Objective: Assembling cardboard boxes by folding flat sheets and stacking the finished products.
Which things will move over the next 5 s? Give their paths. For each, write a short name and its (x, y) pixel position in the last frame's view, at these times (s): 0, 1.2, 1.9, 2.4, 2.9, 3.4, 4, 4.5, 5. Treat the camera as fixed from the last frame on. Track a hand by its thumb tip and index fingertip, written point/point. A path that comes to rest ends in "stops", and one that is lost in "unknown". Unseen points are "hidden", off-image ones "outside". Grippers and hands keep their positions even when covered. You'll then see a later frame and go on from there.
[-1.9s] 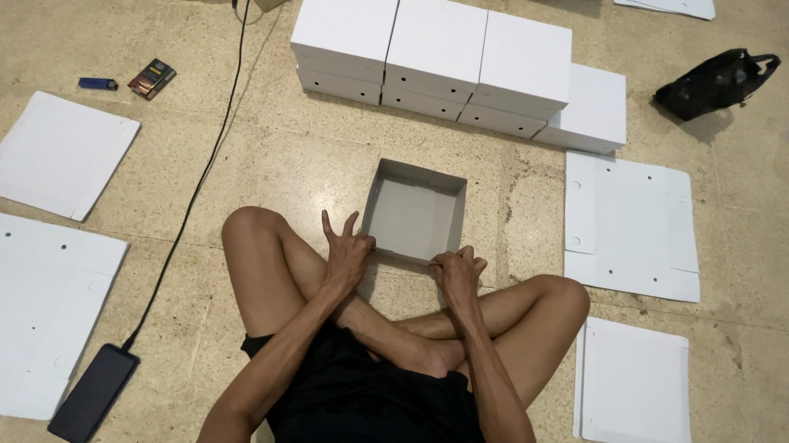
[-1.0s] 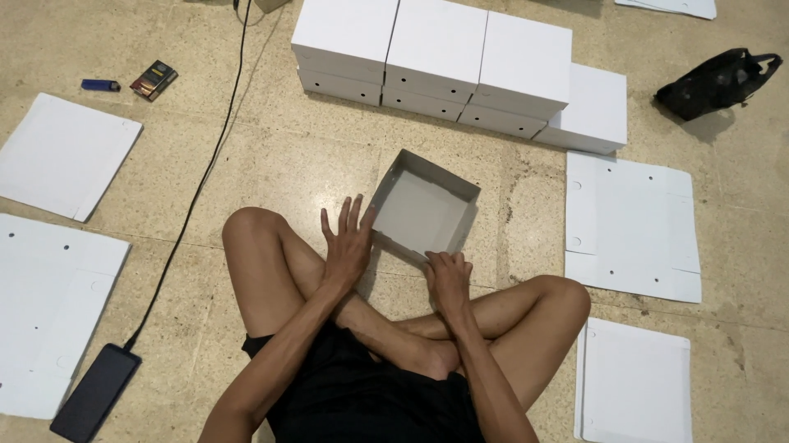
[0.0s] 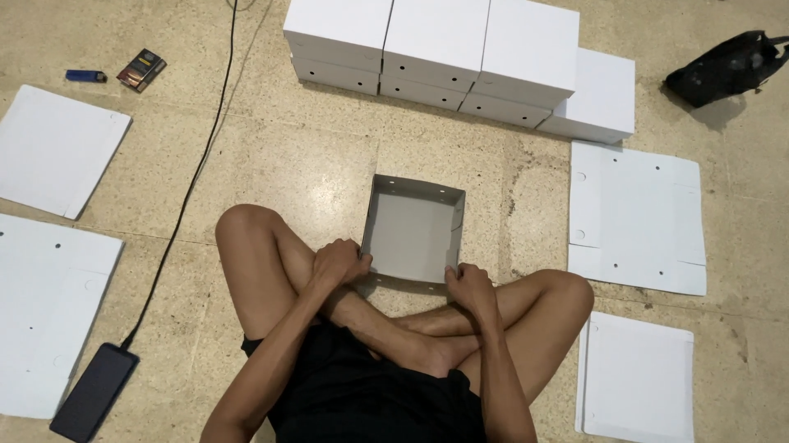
left hand: (365, 259)/(354, 267) (361, 265)/(349, 271) (360, 266)/(349, 271) (361, 266)/(349, 272) (374, 261)/(352, 250) (385, 194)/(375, 200) (373, 195)/(375, 206) stops
right hand: (446, 268)/(458, 287) (450, 279)/(463, 279) (451, 279)/(462, 280) (452, 280)/(461, 282) (443, 264)/(461, 263) (457, 208)/(468, 208) (462, 209)/(455, 218) stops

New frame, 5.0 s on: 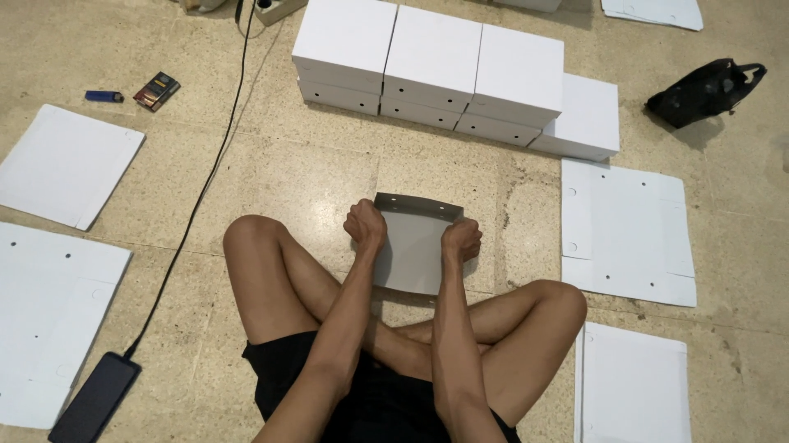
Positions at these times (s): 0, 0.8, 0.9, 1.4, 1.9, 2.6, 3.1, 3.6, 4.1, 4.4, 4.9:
open cardboard box with grey interior: (413, 246) (411, 249) (413, 250) (409, 250) (410, 251) (409, 252) (410, 248) (395, 229) (404, 225) (414, 226) (413, 225)
left hand: (371, 209)/(375, 218) (365, 273)/(352, 281) (364, 275)/(352, 283) (362, 276)/(349, 278) (359, 277)/(353, 277) (357, 274)/(356, 278) (366, 257)/(356, 256) (359, 246)/(332, 224) (364, 255)/(352, 231) (376, 267)/(363, 243) (369, 260)/(367, 249)
right hand: (458, 225)/(450, 232) (447, 284)/(458, 289) (449, 287)/(456, 296) (453, 286)/(454, 299) (452, 286)/(453, 297) (452, 287)/(453, 295) (448, 274)/(452, 280) (406, 284)/(405, 307) (430, 285)/(456, 260) (447, 275)/(455, 256) (448, 273)/(451, 260)

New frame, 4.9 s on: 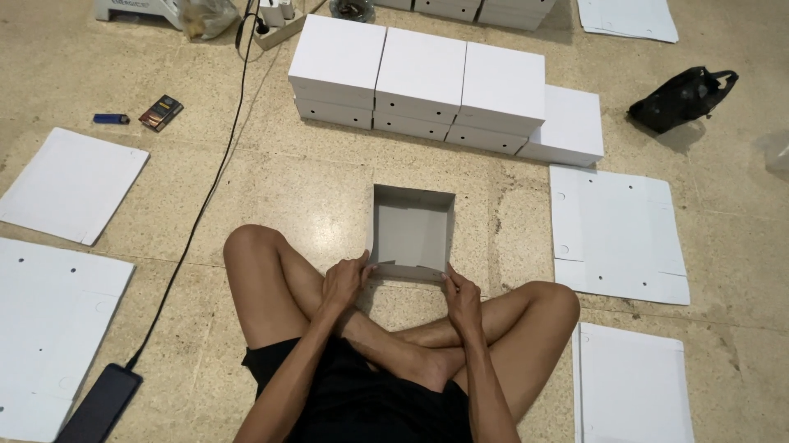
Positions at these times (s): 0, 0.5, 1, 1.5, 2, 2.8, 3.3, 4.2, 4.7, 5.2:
open cardboard box with grey interior: (411, 233) (406, 228) (395, 236) (404, 249) (407, 245) (408, 256) (406, 252) stops
left hand: (368, 267)/(366, 257) (366, 252)/(341, 240) (368, 252)/(333, 236) (360, 258)/(353, 242) (376, 275)/(361, 242) (358, 279)/(349, 279) (360, 273)/(349, 282) (357, 274)/(351, 280) (358, 265)/(352, 276) (368, 290)/(359, 278)
right hand: (445, 278)/(448, 266) (442, 277)/(451, 260) (424, 295)/(411, 290) (450, 289)/(473, 262) (439, 288)/(448, 264) (443, 290)/(447, 300) (438, 291)/(444, 300) (439, 291)/(443, 298) (440, 276)/(443, 288) (435, 298)/(443, 281)

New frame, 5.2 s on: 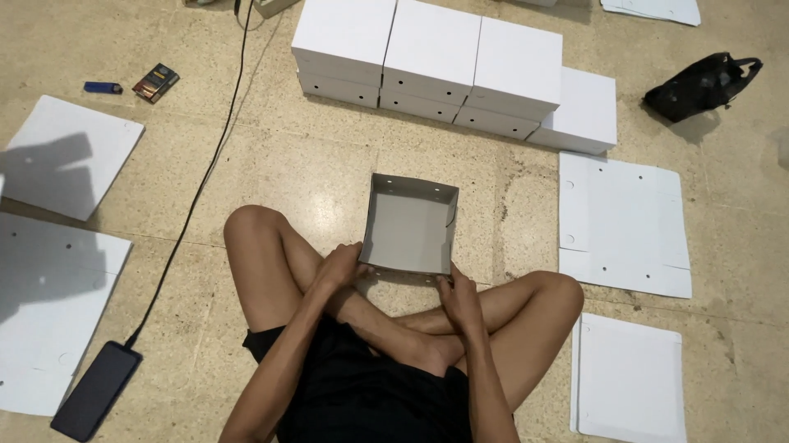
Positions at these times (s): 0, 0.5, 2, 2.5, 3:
open cardboard box with grey interior: (409, 228) (412, 222) (384, 199) stops
left hand: (371, 270)/(363, 258) (364, 259)/(359, 259) (355, 235)/(332, 208) (365, 239)/(340, 212) (378, 237)/(356, 211)
right hand: (440, 280)/(448, 263) (447, 271)/(447, 261) (422, 259)/(430, 231) unknown

